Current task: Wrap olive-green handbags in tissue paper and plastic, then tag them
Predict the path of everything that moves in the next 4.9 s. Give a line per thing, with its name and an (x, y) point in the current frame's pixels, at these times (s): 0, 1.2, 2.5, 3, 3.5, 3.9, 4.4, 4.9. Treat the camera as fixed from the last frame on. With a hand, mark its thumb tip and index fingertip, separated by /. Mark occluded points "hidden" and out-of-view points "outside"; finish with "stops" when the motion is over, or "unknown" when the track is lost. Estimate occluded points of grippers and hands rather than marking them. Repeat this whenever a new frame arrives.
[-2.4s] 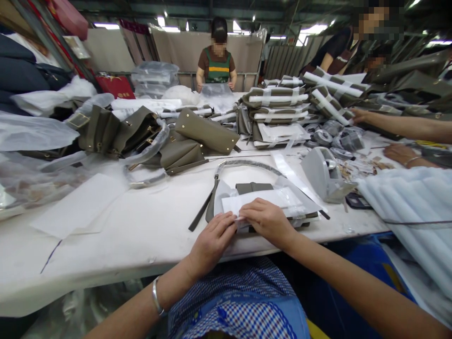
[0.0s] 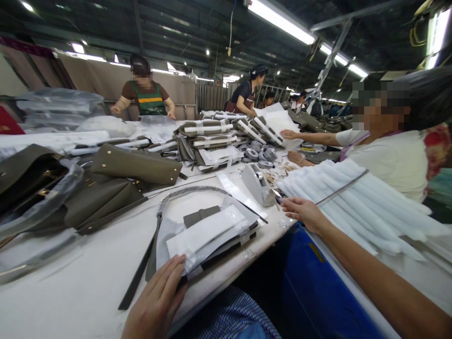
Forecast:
left hand: (182, 283)/(186, 264) (191, 291)/(183, 260) (188, 276)/(181, 255) (190, 274)/(178, 261) (190, 274)/(181, 257) (188, 271)/(185, 256) (190, 271)/(186, 255) (188, 274)/(183, 247)
right hand: (281, 200)/(282, 204) (201, 282)/(208, 267) (191, 264)/(196, 267) (185, 257)/(184, 254) (184, 261)/(186, 245) (180, 242)/(185, 228) (184, 248)/(167, 224) (184, 271)/(174, 241)

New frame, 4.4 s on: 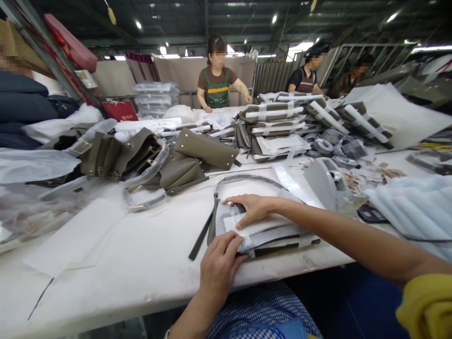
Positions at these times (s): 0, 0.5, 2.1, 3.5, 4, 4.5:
olive-green handbag wrapped in tissue: (261, 226) (263, 222) (246, 201) hidden (260, 192) (242, 198)
coiled strap in plastic wrap: hidden hidden hidden (336, 149) (282, 171) (265, 166)
left hand: (243, 252)/(242, 237) (241, 254)/(240, 229) (202, 195)/(192, 182) unknown
right hand: (239, 230)/(224, 203) (241, 251)/(232, 221) (302, 183)/(302, 161) (358, 137)/(334, 149) (298, 173)/(285, 173) (286, 161)/(273, 160)

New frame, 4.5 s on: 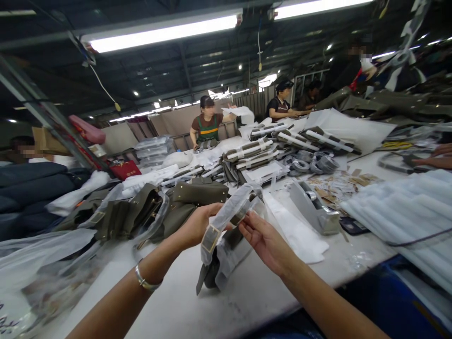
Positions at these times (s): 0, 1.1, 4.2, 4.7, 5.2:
olive-green handbag wrapped in tissue: (226, 245) (235, 247) (229, 227) (223, 242) (224, 248)
coiled strap in plastic wrap: (237, 217) (244, 226) (226, 216) (226, 211) (225, 209)
brown cardboard strip: hidden hidden (272, 185) (274, 207) (274, 207)
brown cardboard strip: hidden hidden (269, 184) (261, 224) (261, 226)
left hand: (233, 229)/(232, 212) (237, 216)/(230, 229) (210, 212)/(214, 214) (215, 209)/(220, 211) (215, 208)/(220, 210)
right hand: (248, 212)/(243, 209) (230, 229)/(227, 227) (274, 193)/(275, 195) (271, 225)/(267, 221) (277, 224)/(274, 220)

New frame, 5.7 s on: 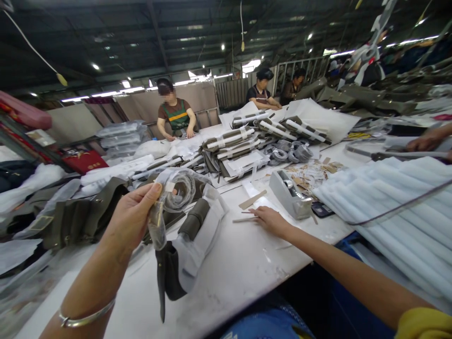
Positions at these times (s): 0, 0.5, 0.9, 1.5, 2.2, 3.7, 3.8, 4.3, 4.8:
olive-green handbag wrapped in tissue: (189, 235) (192, 246) (193, 249) (187, 257) (182, 263) (185, 266) (187, 265) (200, 246) (197, 242)
coiled strap in plastic wrap: (179, 189) (192, 205) (199, 206) (197, 208) (192, 204) (198, 200) (198, 200) (199, 198) (187, 211)
cardboard strip with white backing: (247, 218) (235, 212) (207, 212) (192, 201) (179, 199) (190, 208) (189, 208) (193, 204) (185, 210)
left hand: (166, 185)/(171, 190) (182, 202)/(190, 204) (192, 208)/(198, 211) (195, 209)/(198, 212) (191, 205)/(189, 195) (183, 215)/(186, 203) (184, 217)/(187, 201) (193, 223)/(189, 200) (191, 211)/(185, 204)
right hand: (255, 218)/(247, 212) (243, 215)/(240, 218) (212, 214)/(212, 216) (197, 206)/(191, 208) (200, 200)/(192, 205) (194, 209)/(200, 213) (193, 208)/(201, 213) (193, 208)/(198, 213) (228, 200)/(223, 196)

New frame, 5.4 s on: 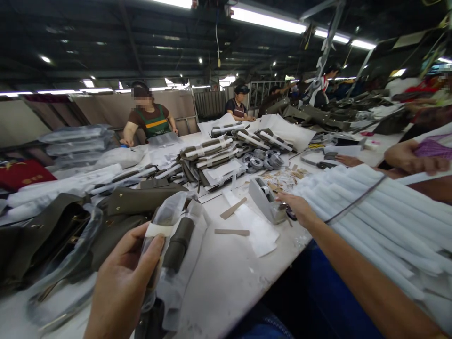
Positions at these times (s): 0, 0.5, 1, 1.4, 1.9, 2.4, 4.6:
olive-green handbag wrapped in tissue: (175, 262) (171, 269) (165, 278) (149, 294) (154, 298) (159, 293) (196, 234)
coiled strap in plastic wrap: (162, 231) (167, 228) (172, 225) (179, 220) (184, 224) (182, 225) (203, 265)
cardboard strip with white backing: (159, 231) (162, 230) (165, 230) (171, 230) (176, 233) (175, 232) hidden
piece of clear tape: hidden (284, 216) (248, 222) (174, 232) (181, 234) hidden hidden
right hand: (277, 194)/(276, 199) (282, 212)/(283, 215) (252, 220)/(249, 222) (175, 236)/(183, 242) (180, 236)/(191, 240) (194, 226)/(201, 201) (275, 163)/(274, 164)

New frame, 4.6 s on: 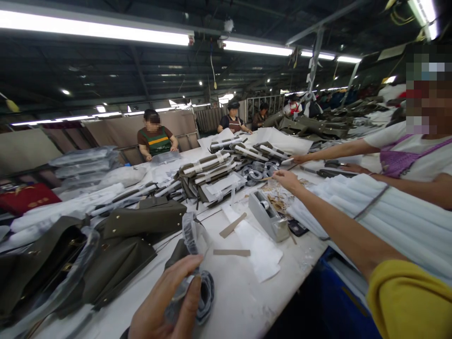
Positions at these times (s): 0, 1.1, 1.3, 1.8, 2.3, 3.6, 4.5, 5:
olive-green handbag wrapped in tissue: (180, 264) (170, 328) (170, 328) (170, 328) (170, 328) (136, 329) outside (117, 337)
coiled strap in plastic wrap: (194, 296) (205, 304) (205, 304) (205, 304) (205, 304) (182, 302) (166, 327) (162, 334)
small hang tag with string: (273, 175) (229, 254) (226, 249) (235, 257) (228, 266) (164, 322) (153, 308) (140, 324)
left hand: (202, 277)/(202, 259) (222, 228)/(228, 233) (218, 231)/(226, 236) (223, 237)/(225, 240) (220, 233)/(226, 238) (160, 308)/(168, 294) (144, 309)/(154, 286) (129, 316)/(140, 290)
right hand: (272, 176)/(271, 177) (230, 252)/(225, 237) (239, 241)/(235, 236) (250, 245)/(247, 240) (240, 269)/(237, 249) (157, 310)/(149, 317) (157, 305)/(163, 274) (154, 305)/(168, 249)

